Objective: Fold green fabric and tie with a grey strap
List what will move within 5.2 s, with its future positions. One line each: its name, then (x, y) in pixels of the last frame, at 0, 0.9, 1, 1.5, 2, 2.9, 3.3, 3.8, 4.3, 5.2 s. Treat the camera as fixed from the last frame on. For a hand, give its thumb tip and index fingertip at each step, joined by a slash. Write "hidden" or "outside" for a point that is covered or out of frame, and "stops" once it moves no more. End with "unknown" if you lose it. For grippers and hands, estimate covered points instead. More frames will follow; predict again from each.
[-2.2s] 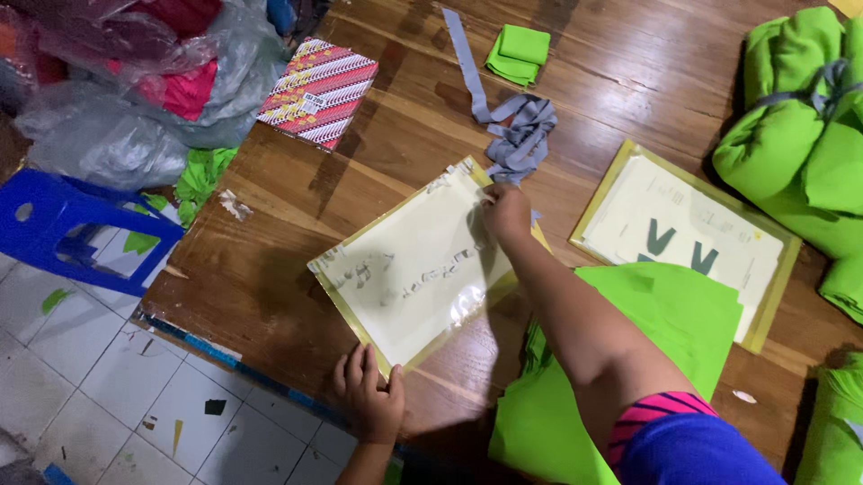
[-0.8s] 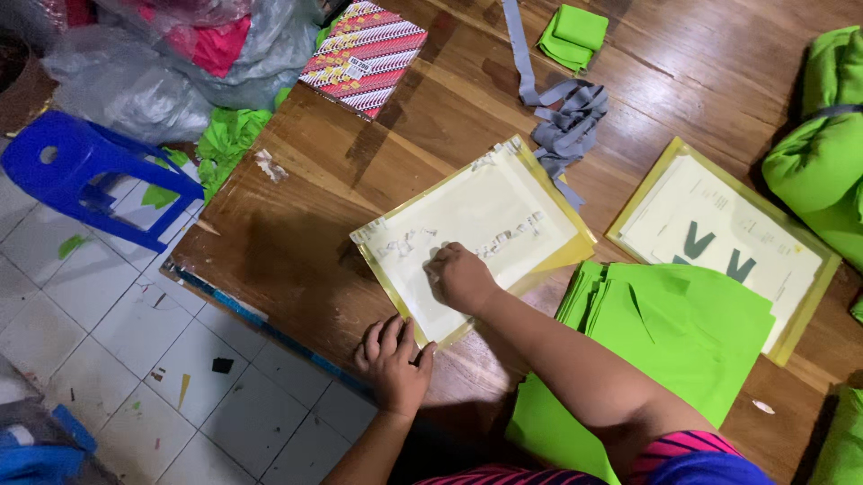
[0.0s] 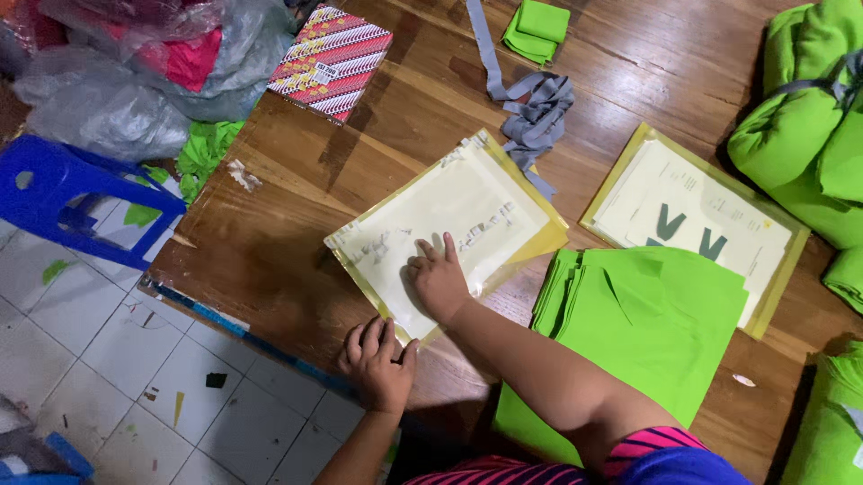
yellow plastic folder with papers and small stickers: (442, 237) (435, 241) (434, 242) (400, 235) (383, 232) stops
yellow handwritten paper: (545, 240) (545, 240) (545, 240) (520, 216) (505, 220) stops
stack of green fabric pieces: (623, 353) (623, 353) (623, 353) (623, 353) (623, 353) (629, 367) (627, 363) (634, 367) (635, 370) (626, 365)
left hand: (416, 338)/(393, 323) (426, 349)/(425, 345) (424, 347)/(424, 345) (402, 338)/(403, 340) (397, 331)/(398, 336) (535, 428)/(524, 385) (530, 432)/(524, 381) (535, 431)/(526, 382) (537, 430)/(527, 384) (521, 321)/(516, 281)
right hand: (405, 271)/(414, 274) (428, 293)/(434, 293) (429, 293)/(431, 295) (492, 271)/(495, 251) (469, 299)/(482, 264) (610, 285)/(620, 262) (639, 354)/(617, 301) (644, 378)/(632, 336) (620, 333)/(629, 289) (628, 317)/(635, 283)

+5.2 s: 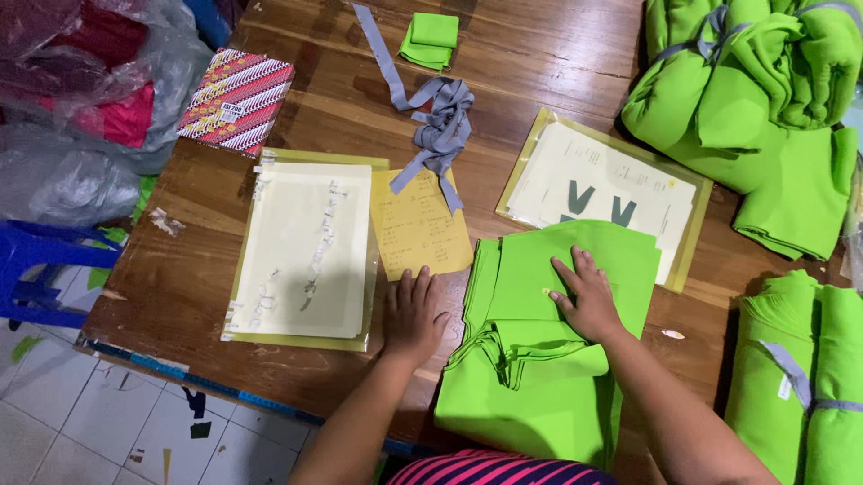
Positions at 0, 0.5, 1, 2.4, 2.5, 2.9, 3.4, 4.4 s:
yellow plastic folder with papers and small stickers: (305, 249) (305, 249) (305, 249) (305, 247) (308, 249) (318, 235) (323, 247) (323, 247)
yellow handwritten paper: (421, 222) (419, 245) (431, 238) stops
stack of green fabric pieces: (542, 339) (545, 341) (544, 343) (520, 325) (520, 325) (520, 325) (540, 336) (551, 258)
left hand: (448, 315)/(435, 277) (444, 351)/(436, 310) (444, 357)/(436, 317) (393, 382)/(397, 355) (396, 387)/(399, 354) (406, 395)/(406, 353) (406, 374)/(403, 335) (394, 344)/(389, 336)
right hand: (551, 294)/(552, 260) (565, 275)/(570, 242) (553, 264)/(555, 257) (351, 279)/(350, 292) (360, 287)/(348, 286) (374, 280)/(360, 271) (523, 370)/(517, 321) (314, 148)/(304, 151)

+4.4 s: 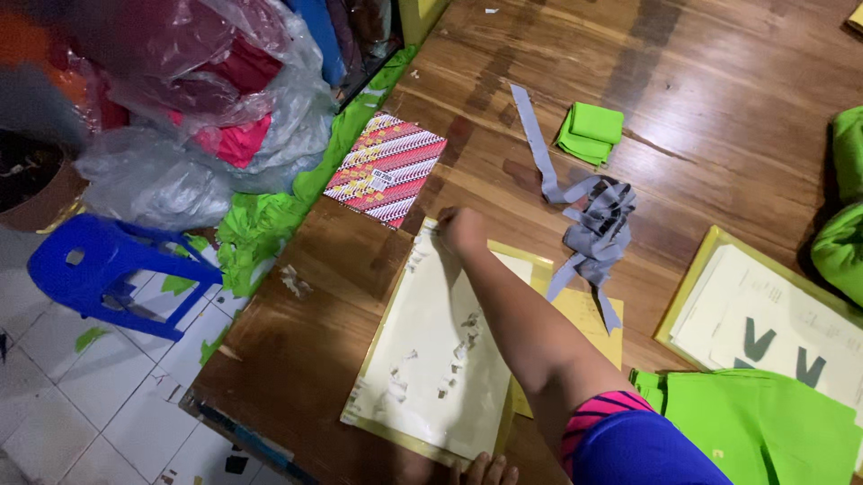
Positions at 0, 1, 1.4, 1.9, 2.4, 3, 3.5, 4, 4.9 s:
stack of green fabric pieces: (748, 431) outside outside outside outside outside stops
small white label sticker: (437, 225) outside outside outside outside outside outside outside outside
left hand: (517, 475)/(514, 466) outside outside (676, 453)/(652, 415) outside outside outside outside outside
right hand: (448, 225)/(436, 226) outside outside outside/(839, 466) outside outside outside outside outside

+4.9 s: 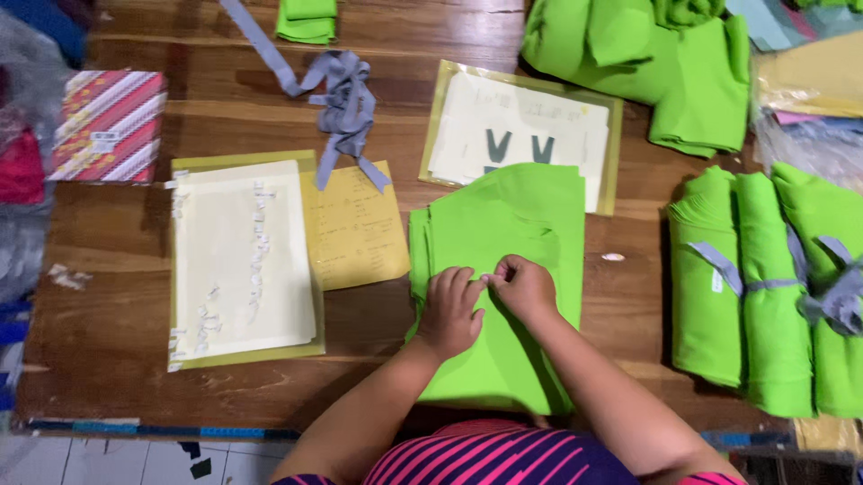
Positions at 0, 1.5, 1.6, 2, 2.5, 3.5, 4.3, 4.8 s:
right hand: (487, 278)/(498, 280) (190, 173)/(197, 169) (189, 176)/(197, 173) (192, 170)/(197, 169) (235, 162)/(235, 162) (555, 274)/(575, 259) (511, 299)/(516, 288) (502, 264)/(513, 265)

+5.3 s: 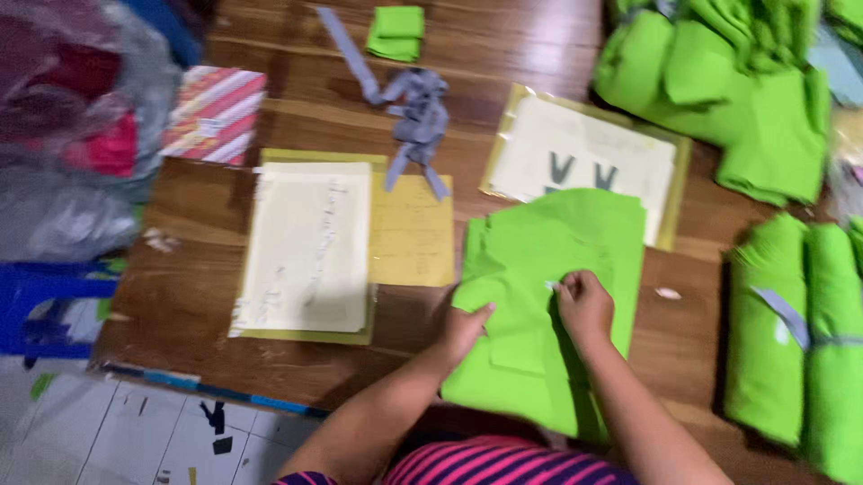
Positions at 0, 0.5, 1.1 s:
stack of green fabric pieces: (542, 317) (537, 270) (537, 270)
left hand: (499, 298)/(488, 313) (285, 301)/(273, 290) (285, 339)/(243, 306)
right hand: (557, 292)/(564, 289) (410, 247)/(409, 243) (248, 185)/(263, 181)

